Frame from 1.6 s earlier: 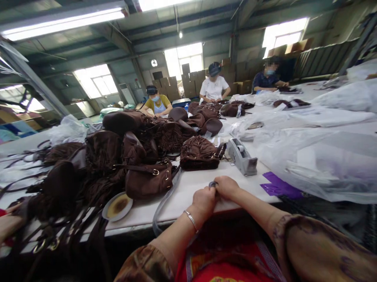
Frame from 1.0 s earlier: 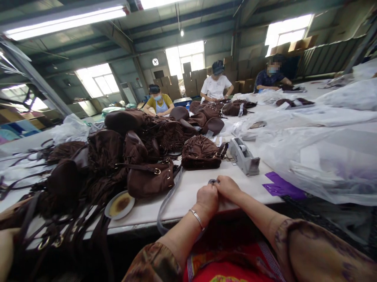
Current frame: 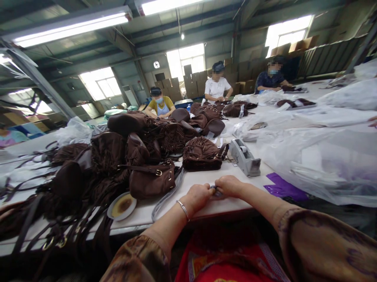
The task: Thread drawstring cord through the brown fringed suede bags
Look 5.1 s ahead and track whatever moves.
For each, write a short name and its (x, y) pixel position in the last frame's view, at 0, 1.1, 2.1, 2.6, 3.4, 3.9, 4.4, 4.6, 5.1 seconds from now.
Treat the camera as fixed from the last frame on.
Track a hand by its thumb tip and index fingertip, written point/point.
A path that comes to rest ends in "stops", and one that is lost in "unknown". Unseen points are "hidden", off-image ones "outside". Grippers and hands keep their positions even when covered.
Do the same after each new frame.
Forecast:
left hand: (210, 196)/(215, 192) (211, 195)/(211, 196) (213, 198)/(213, 198) (215, 196)/(216, 196) (218, 205)/(216, 197) (213, 200)/(215, 200) (212, 200)/(214, 199) (212, 203)/(214, 202) (210, 200)/(212, 199)

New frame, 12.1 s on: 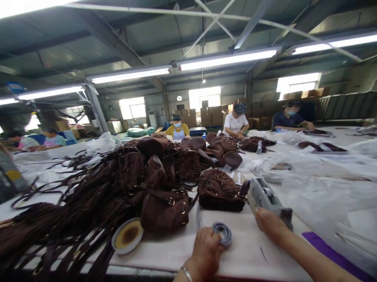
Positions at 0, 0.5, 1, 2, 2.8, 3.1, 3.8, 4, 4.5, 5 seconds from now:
grey plastic-wrapped strap: (221, 233) (221, 231) (220, 232) (220, 231) (222, 231) (222, 232) (228, 239) (225, 226) (217, 218) (217, 219)
paper wrapping strip: (252, 205) (259, 209) (254, 205) (251, 203) (247, 225) (249, 230) (250, 236) (251, 228) (233, 233) (234, 234)
spare tan paper strips: (253, 208) (260, 217) (255, 208) (247, 214) (249, 216) (255, 224) stops
left hand: (220, 248)/(219, 244) (219, 243)/(220, 241) (220, 247)/(219, 245) (218, 244)/(220, 242) (220, 244)/(220, 242) (221, 245)/(221, 242) (228, 253)/(227, 252) (226, 235)/(226, 241) (212, 220)/(215, 228) (213, 221)/(216, 230)
right hand: (259, 216)/(258, 219) (265, 215)/(262, 215) (258, 219)/(251, 216) (258, 213)/(258, 214) (265, 238)/(254, 234) (264, 249)/(259, 245) (267, 249)/(266, 251) (261, 240)/(264, 247) (244, 241)/(249, 249) (244, 240)/(251, 249)

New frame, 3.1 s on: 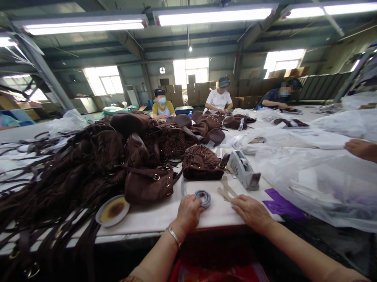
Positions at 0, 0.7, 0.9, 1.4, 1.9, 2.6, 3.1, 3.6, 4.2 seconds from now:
grey plastic-wrapped strap: (202, 198) (207, 203) (205, 194) (197, 188) (198, 188) (209, 195) (210, 197) (205, 197) (214, 214)
paper wrapping strip: (225, 194) (225, 199) (226, 193) (211, 198) (212, 198) (203, 191) (211, 197) (208, 203) (215, 214)
left hand: (201, 208)/(201, 206) (206, 213)/(206, 212) (205, 201)/(205, 205) (193, 190)/(196, 196) (194, 191)/(197, 197) (209, 203)/(208, 207) (207, 203)/(204, 210) (206, 201)/(203, 208) (214, 218)/(209, 224)
right hand: (235, 206)/(232, 204) (237, 206)/(236, 208) (234, 201)/(235, 205) (219, 203)/(223, 208) (219, 202)/(225, 208) (214, 201)/(211, 199) (213, 203)/(213, 206) (220, 216)/(210, 212) (214, 207)/(213, 210)

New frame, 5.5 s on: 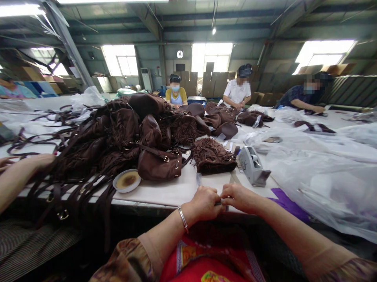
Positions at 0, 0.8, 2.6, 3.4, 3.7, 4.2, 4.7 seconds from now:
grey plastic-wrapped strap: (221, 203) (221, 200) (216, 189) (215, 191) (214, 191) (212, 190) (211, 189)
paper wrapping strip: hidden (221, 199) (217, 195) (216, 197) stops
left hand: (224, 209)/(219, 207) (223, 207)/(218, 208) (216, 197)/(216, 199) (216, 199)/(214, 200) (217, 201)/(213, 201) (214, 200)/(212, 201) (213, 199)/(212, 200)
right hand: (225, 201)/(223, 205) (225, 201)/(226, 205) (266, 168)/(265, 169) (255, 181)/(256, 185) (221, 197)/(221, 205) (216, 196)/(220, 206) (213, 194)/(219, 202)

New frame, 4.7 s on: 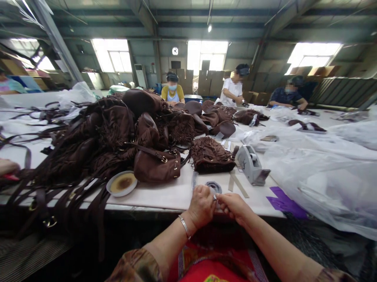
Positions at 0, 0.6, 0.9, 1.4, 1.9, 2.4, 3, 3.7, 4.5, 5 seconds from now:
grey plastic-wrapped strap: (213, 190) (213, 185) (215, 184) (215, 189) (195, 174) (196, 177) stops
paper wrapping strip: (215, 197) (214, 188) (211, 186) (213, 193) hidden hidden hidden hidden hidden hidden
spare tan paper strips: (236, 184) (236, 184) (236, 184) (236, 184) (235, 173) (241, 170) (245, 182) (245, 182) (245, 182) hidden
left hand: (215, 200)/(213, 202) (214, 190)/(213, 197) (212, 186)/(210, 198) (216, 195)/(213, 204) (199, 183)/(201, 183) (240, 159)/(240, 157) (227, 176)/(233, 176) (229, 219)/(228, 217) (210, 226)/(213, 211) (198, 215)/(204, 211)
right hand: (215, 195)/(220, 204) (215, 191)/(218, 196) (214, 187)/(218, 197) (214, 193)/(214, 197) (230, 189)/(226, 185) (241, 180)/(236, 178) (240, 200)/(235, 183) (231, 201)/(220, 197) (209, 210)/(212, 209) (225, 183)/(225, 187)

